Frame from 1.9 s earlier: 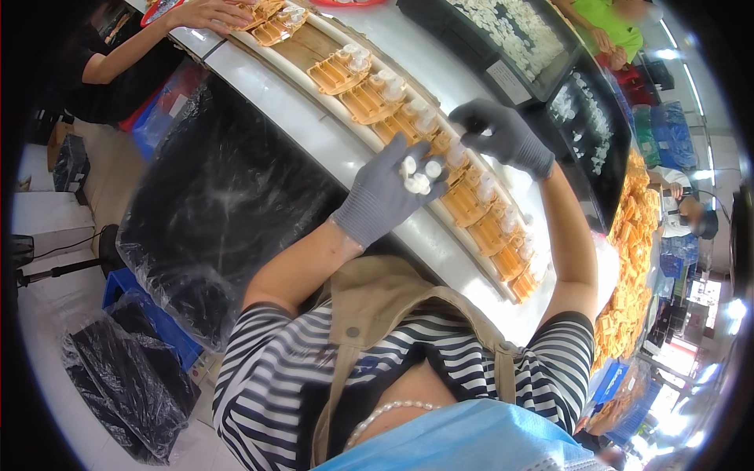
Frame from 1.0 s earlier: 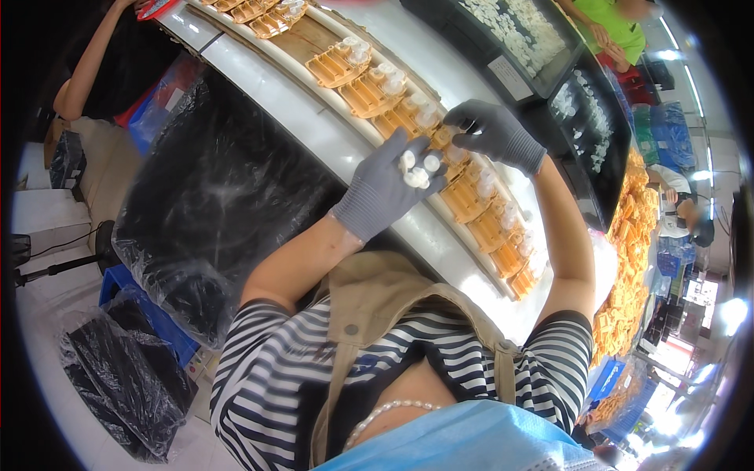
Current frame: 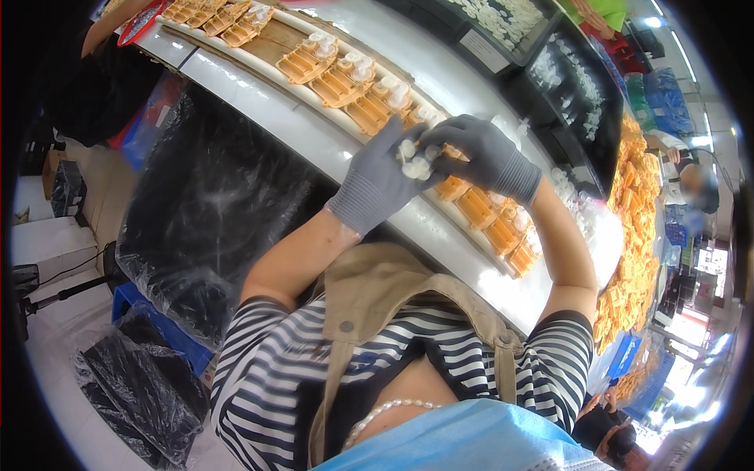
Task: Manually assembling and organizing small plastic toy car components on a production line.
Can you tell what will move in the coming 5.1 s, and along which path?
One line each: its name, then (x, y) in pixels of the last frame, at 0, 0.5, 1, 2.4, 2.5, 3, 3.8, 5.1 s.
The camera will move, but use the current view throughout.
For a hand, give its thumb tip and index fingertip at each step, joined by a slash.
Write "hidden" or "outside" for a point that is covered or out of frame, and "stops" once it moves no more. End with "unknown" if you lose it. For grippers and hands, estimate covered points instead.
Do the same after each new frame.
handful of small white gears: (415, 161) (435, 189) (435, 193) (459, 209) (460, 210) (465, 227) (466, 229) (472, 241)
left hand: (393, 116)/(430, 127) (425, 142)/(457, 161) (425, 147)/(455, 162) (437, 147)/(479, 173) (441, 152)/(481, 183) (457, 166)/(491, 200) (465, 175)/(488, 203) (471, 195)/(494, 220)
right hand: (441, 162)/(424, 137) (474, 204)/(473, 192) (481, 162)/(479, 142) (467, 198)/(455, 178) (481, 207)/(475, 193) (496, 222)/(496, 211) (498, 182)/(495, 166) (536, 217)/(538, 202)

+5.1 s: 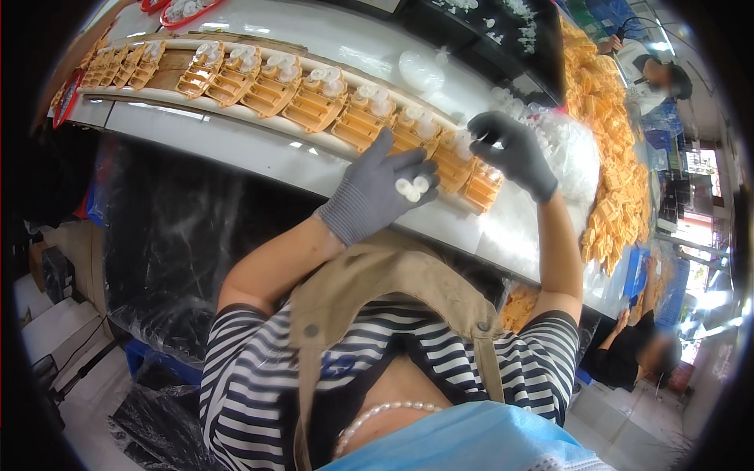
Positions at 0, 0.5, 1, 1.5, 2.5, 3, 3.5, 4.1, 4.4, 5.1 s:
handful of small white gears: (411, 187) (412, 186) (413, 187) (415, 185) (430, 199) (439, 205) (437, 204) (436, 193) (431, 173) hidden
left hand: (392, 138)/(431, 158) (416, 166)/(413, 153) (385, 136)/(427, 154) (396, 131)/(428, 152) (447, 192)/(450, 174) (451, 195)/(464, 189) (433, 159)/(460, 176) (425, 139)/(453, 157) (424, 141)/(451, 144) outside
right hand: (479, 142)/(477, 125) (463, 138)/(456, 127) (461, 139)/(454, 127) (458, 143)/(456, 123) (473, 197)/(471, 185) (500, 167)/(497, 149) (493, 163)/(491, 148) (474, 186)/(475, 165) (450, 191)/(450, 176) (465, 122)/(460, 113)

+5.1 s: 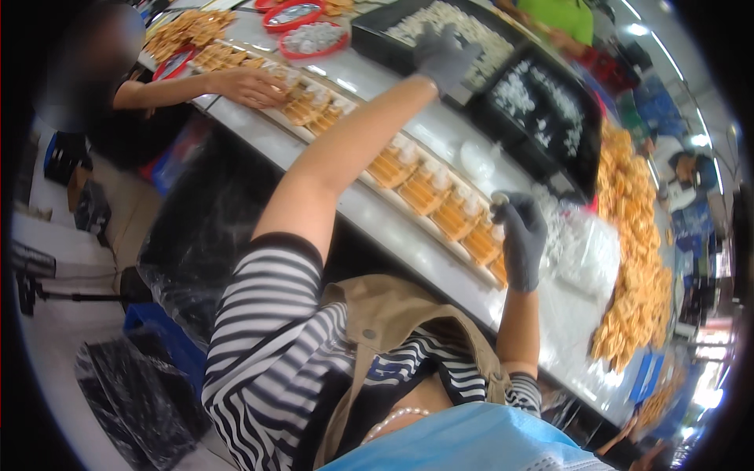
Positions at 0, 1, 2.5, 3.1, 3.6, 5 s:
left hand: (463, 51)/(447, 30) (313, 120)/(303, 99) (296, 119)/(275, 103) (285, 120)/(270, 105) (287, 117)/(274, 104) (254, 86)/(245, 72)
right hand: (500, 203)/(498, 196) (335, 80)/(331, 70) (299, 67)/(307, 69) (304, 79)/(301, 80) (308, 75)/(303, 74) (546, 328)/(549, 320)

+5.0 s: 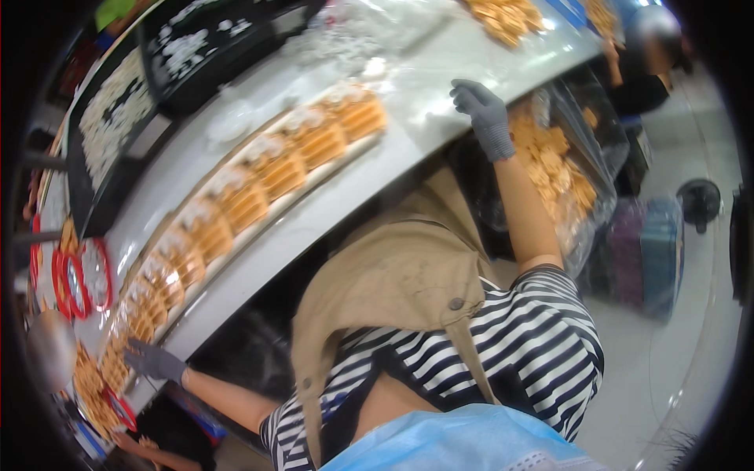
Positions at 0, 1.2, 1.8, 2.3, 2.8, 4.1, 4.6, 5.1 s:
bunch of orange plastic covers: hidden hidden (541, 206) (537, 209) (534, 202) (582, 147) (517, 41) (440, 35)
left hand: (134, 339)/(123, 344) (537, 135)/(531, 133) (550, 180)/(524, 183) (552, 195)/(517, 181) (547, 193)/(509, 180) (592, 162)/(569, 142) (537, 56)/(507, 37) (466, 75)/(403, 50)
right hand: (461, 90)/(453, 83) (571, 201)/(573, 212) (555, 195)/(549, 206) (544, 190)/(532, 197) (540, 185)/(527, 189) (573, 159)/(571, 147) (523, 70)/(513, 52) (437, 79)/(433, 59)

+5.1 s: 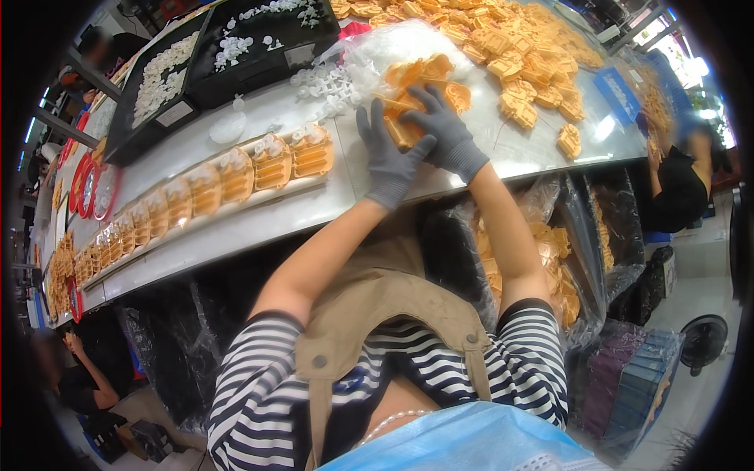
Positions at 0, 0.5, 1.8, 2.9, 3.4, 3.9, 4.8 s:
bunch of orange plastic covers: (422, 94) (433, 109) stops
orange plastic gearbox cover: hidden hidden (444, 166) (332, 159) (325, 144) (327, 147) (324, 185)
orange gearbox base with gears: (311, 152) (311, 152) (311, 152) (311, 152) (311, 152) (315, 156) (321, 190)
left hand: (432, 141)/(371, 103) (449, 182)/(433, 126) (432, 187)/(429, 165) (304, 182)/(315, 180) (307, 199)/(317, 192) (308, 200)/(319, 194) (303, 172)/(326, 166)
right hand: (409, 140)/(408, 119) (439, 157)/(456, 136) (458, 164)/(469, 149) (353, 162)/(352, 163) (335, 142)/(347, 127) (324, 145)/(346, 125) (333, 202)/(344, 156)

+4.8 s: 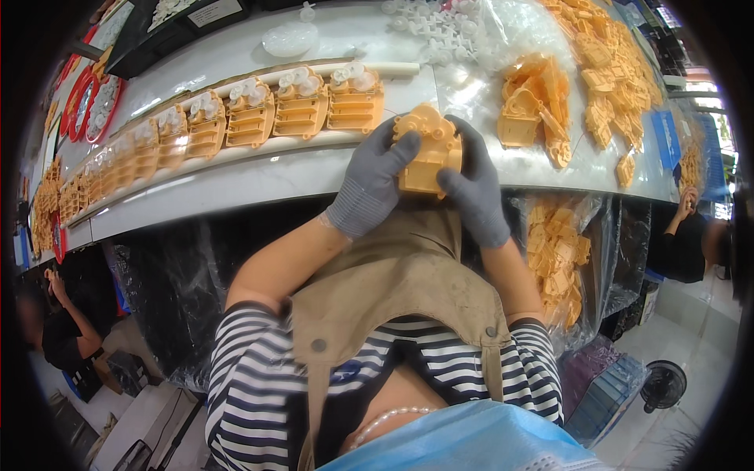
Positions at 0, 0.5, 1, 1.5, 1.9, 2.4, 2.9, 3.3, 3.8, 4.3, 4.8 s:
orange plastic gearbox cover: (426, 150) (427, 169) (416, 158) (407, 151) (406, 148) (412, 153) (420, 146) (424, 160) (455, 167) (442, 153) (451, 168)
orange gearbox base with gears: (426, 157) (427, 175) (417, 164) (409, 157) (406, 153) (412, 158) (420, 151) (423, 166) (456, 174) (442, 161) (450, 173)
left hand: (416, 130)/(429, 125) (404, 156)/(414, 118) (377, 134)/(406, 116) (356, 118)/(398, 113) (354, 114)/(399, 112) (375, 119)/(406, 114) (380, 116)/(408, 104) (390, 149)/(402, 110) (442, 181)/(430, 122) (427, 172)/(428, 123) (439, 187)/(439, 126)
right hand: (436, 174)/(450, 120) (420, 203)/(445, 154) (402, 182)/(437, 137) (400, 186)/(439, 120) (423, 170)/(442, 116) (451, 132)/(445, 128) (450, 163)/(476, 111) (434, 168)/(446, 137) (488, 181)/(468, 145) (455, 174)/(468, 143) (448, 188)/(482, 168)

